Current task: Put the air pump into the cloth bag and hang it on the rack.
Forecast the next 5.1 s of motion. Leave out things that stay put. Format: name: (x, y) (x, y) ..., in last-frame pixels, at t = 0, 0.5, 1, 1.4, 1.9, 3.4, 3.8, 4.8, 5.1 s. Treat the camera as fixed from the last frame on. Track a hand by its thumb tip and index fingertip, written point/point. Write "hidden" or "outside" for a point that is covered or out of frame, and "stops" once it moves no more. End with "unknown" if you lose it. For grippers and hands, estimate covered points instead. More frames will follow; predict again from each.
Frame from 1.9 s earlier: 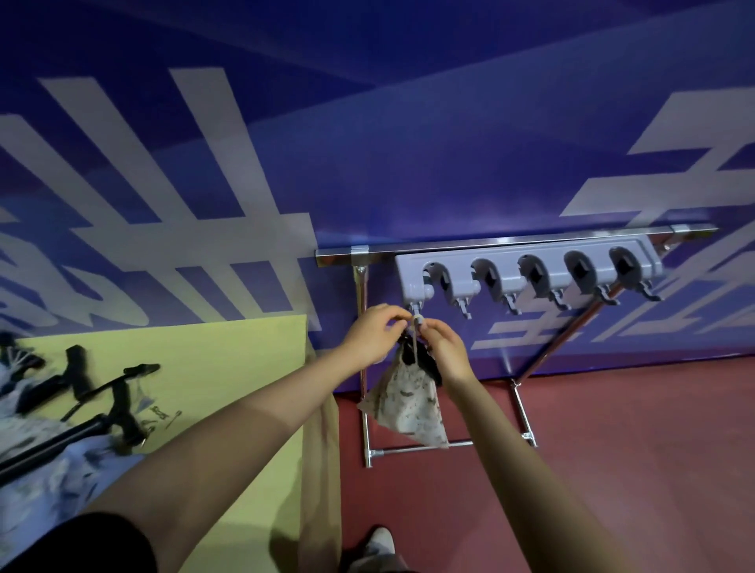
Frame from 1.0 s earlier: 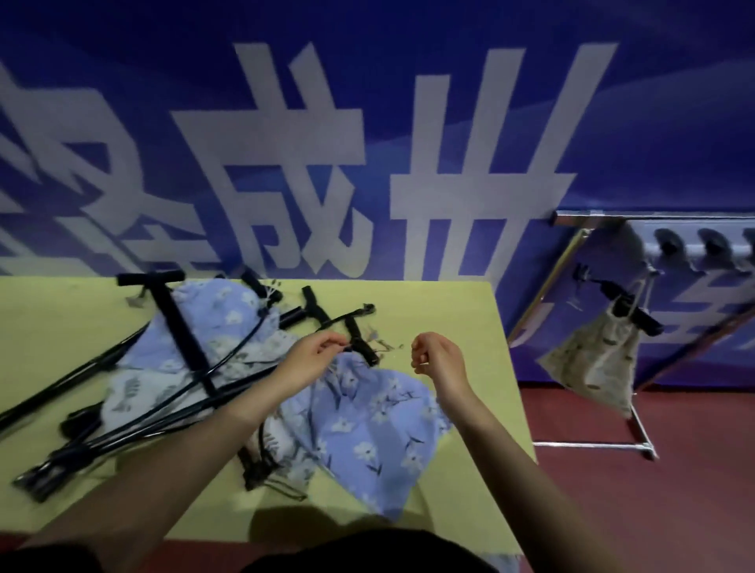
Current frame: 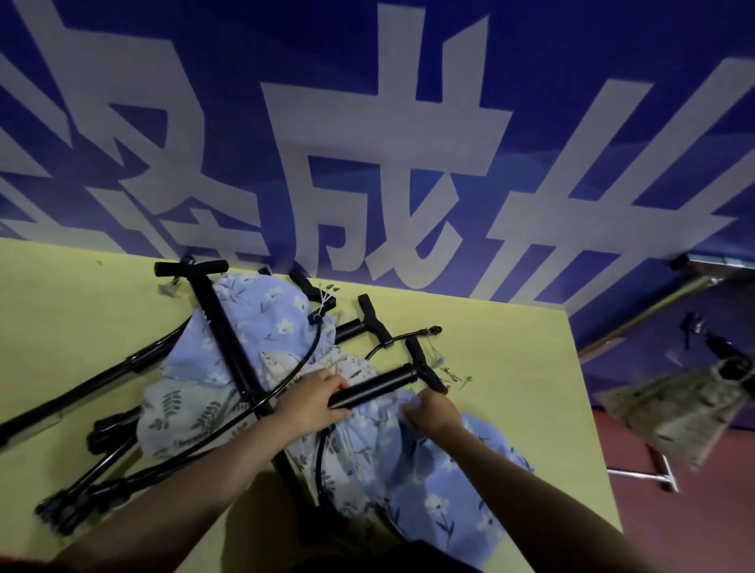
blue floral drawstring bag: (439, 479) (445, 456) (456, 419) (424, 431) (395, 480) (379, 487) (370, 439) (383, 460) (408, 477)
black T-handle air pump: (289, 416) (295, 404) (267, 430) stops
left hand: (353, 410)/(349, 385) (346, 390)/(348, 380) (444, 376)/(456, 383) (444, 400)/(468, 409) (369, 432)/(384, 423) (359, 474)/(367, 488) (294, 399)/(310, 394) (333, 425)/(342, 430) (406, 449)/(398, 436)
right hand: (405, 405)/(418, 419) (444, 376)/(452, 396) (551, 342)/(543, 363) (480, 399)/(489, 419) (451, 445)/(445, 427) (408, 473)/(421, 489) (431, 422)/(415, 422) (456, 421)/(421, 411) (457, 426)/(421, 421)

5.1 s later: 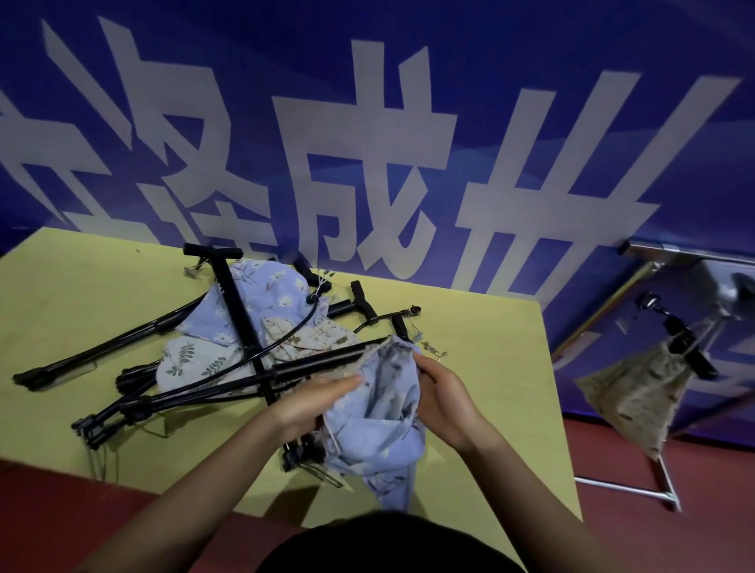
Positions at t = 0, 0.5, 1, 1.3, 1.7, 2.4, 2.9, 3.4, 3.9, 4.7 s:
blue floral drawstring bag: (377, 419) (371, 393) (365, 404) (369, 410) (371, 417) (357, 441) (367, 453) (457, 450) (433, 451) (398, 422)
small metal pump needle set: (434, 351) (434, 351) (440, 349) (440, 354) (467, 394) (380, 414) hidden hidden hidden hidden
left hand: (366, 370)/(366, 373) (360, 330)/(376, 340) (354, 334)/(361, 346) (358, 344)/(363, 351) (369, 356)/(371, 357) (327, 409)/(343, 410) (333, 419)/(342, 419) (388, 352)/(408, 361) (350, 385)/(343, 380) (152, 370)/(153, 371)
right hand: (409, 356)/(382, 354) (449, 368)/(447, 373) (447, 354)/(453, 362) (445, 360)/(452, 366) (469, 395)/(460, 405) (384, 415)/(372, 427) (400, 432)/(396, 446) (487, 399)/(513, 423) (463, 416)/(454, 416) (336, 349)/(336, 365)

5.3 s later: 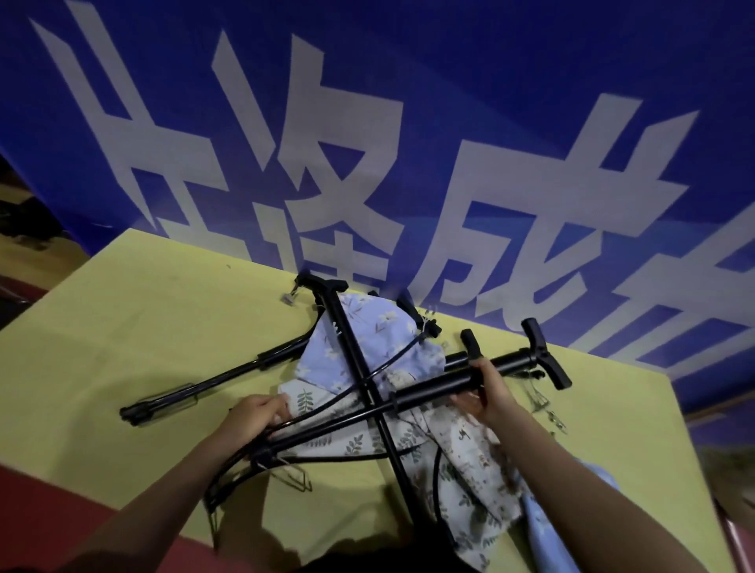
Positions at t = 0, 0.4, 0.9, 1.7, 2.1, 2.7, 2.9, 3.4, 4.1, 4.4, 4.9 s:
black T-handle air pump: (392, 404) (425, 356) (475, 347) (491, 351) (489, 364) (455, 402) (441, 396) (423, 402) (408, 413) (387, 419) (421, 409)
left hand: (286, 400)/(287, 424) (278, 347)/(293, 362) (306, 328)/(315, 346) (382, 326)/(404, 340) (423, 354)/(443, 364) (456, 377)/(475, 408) (446, 367)/(457, 405) (425, 369)/(444, 381) (429, 291)/(449, 307) (416, 311)/(432, 316) (409, 279)/(399, 299)
right hand: (467, 367)/(463, 378) (506, 325)/(497, 340) (580, 314)/(562, 321) (544, 324)/(525, 335) (524, 338)/(488, 347) (478, 357)/(456, 377) (533, 329)/(482, 332) (534, 305)/(515, 315) (452, 319)/(438, 330) (446, 341)/(409, 344) (406, 335)/(387, 347)

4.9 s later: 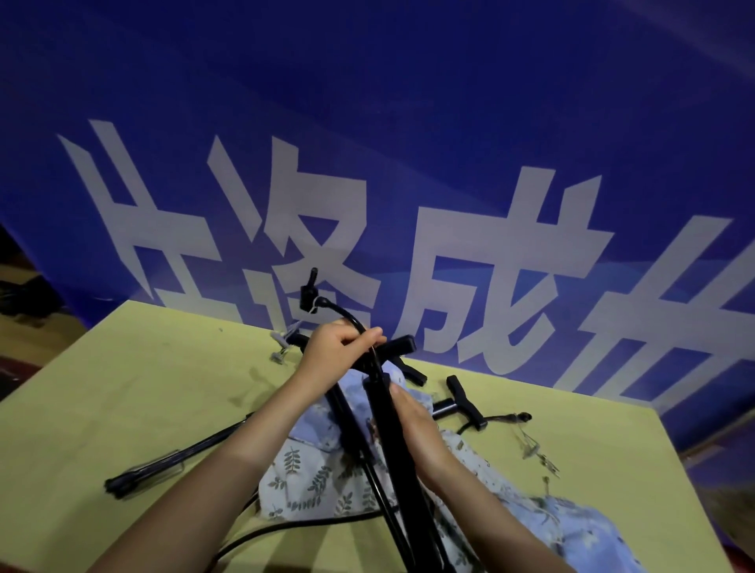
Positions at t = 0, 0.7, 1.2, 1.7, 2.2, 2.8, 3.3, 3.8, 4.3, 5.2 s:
blue floral drawstring bag: (578, 534) (578, 534) (578, 534) (578, 534) (578, 534) (578, 534) (578, 534) (578, 534) (578, 534) outside
black T-handle air pump: (399, 455) (415, 467) (429, 470) (461, 479) (504, 495) (561, 508) (681, 520) (729, 541) outside (692, 460)
left hand: (378, 328)/(373, 348) (378, 341)/(392, 348) (377, 345)/(400, 355) (386, 399)/(405, 416) (400, 469)/(387, 496) (498, 522)/(506, 541) (596, 549)/(604, 568) (639, 566)/outside (532, 512)/(546, 552) (525, 497)/(520, 502)
right hand: (379, 381)/(363, 394) (394, 383)/(372, 409) (405, 372)/(400, 396) (486, 362)/(462, 379) (588, 409)/(556, 412) (638, 427)/(632, 434) (665, 523)/(652, 522) (718, 550)/(698, 554) (716, 488)/(719, 492) (647, 465)/(649, 466)

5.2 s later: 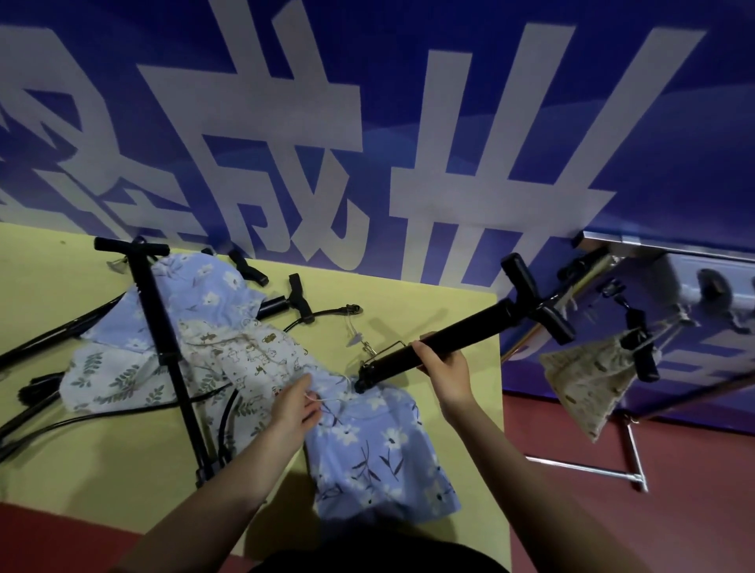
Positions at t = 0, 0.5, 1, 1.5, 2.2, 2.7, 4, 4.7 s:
blue floral drawstring bag: (375, 451) (368, 460) (355, 465) (355, 462) (347, 438) (344, 456) (347, 463) (356, 459)
black T-handle air pump: (454, 338) (454, 336) (451, 354) (450, 364) (372, 380) (356, 395) (346, 411) (358, 413)
left hand: (312, 380)/(314, 384) (335, 365)/(338, 371) (307, 379)/(302, 369) (309, 379)/(304, 362) (313, 349)/(340, 342) (336, 349)/(336, 350) (319, 377)/(332, 368) (311, 347)/(335, 350)
right hand: (414, 344)/(415, 346) (422, 341)/(419, 340) (407, 371)/(410, 365) (396, 368)/(398, 368) (356, 383)/(351, 366) (347, 394)/(346, 367) (385, 294)/(387, 316) (379, 338)/(369, 345)

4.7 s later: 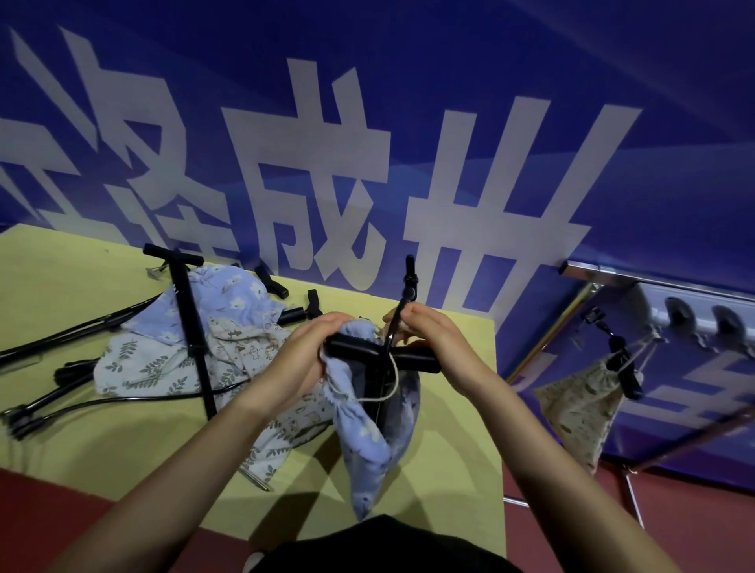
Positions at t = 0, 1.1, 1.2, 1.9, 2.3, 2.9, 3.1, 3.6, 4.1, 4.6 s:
blue floral drawstring bag: (370, 428) (355, 429) (351, 426) (358, 417) (360, 425) (350, 427) (358, 422) (374, 417) (364, 400) (364, 360)
black T-handle air pump: (377, 378) (362, 375) (361, 373) (374, 353) (378, 344) (383, 352) (391, 351) (383, 361) (388, 356) (391, 318)
left hand: (342, 321)/(362, 325) (340, 289)/(351, 293) (338, 294)/(353, 294) (339, 303)/(348, 333) (356, 343)/(359, 355) (342, 334)/(335, 331) (338, 344)/(346, 327) (354, 308)/(374, 318) (360, 321)/(378, 295) (314, 280)/(330, 269)
right hand: (400, 311)/(388, 325) (377, 316)/(384, 332) (378, 312)/(383, 329) (396, 267)/(410, 305) (393, 288)/(422, 306) (403, 310)/(418, 335) (420, 291)/(437, 317) (395, 293)/(414, 314) (414, 280)/(428, 312) (431, 234)/(448, 260)

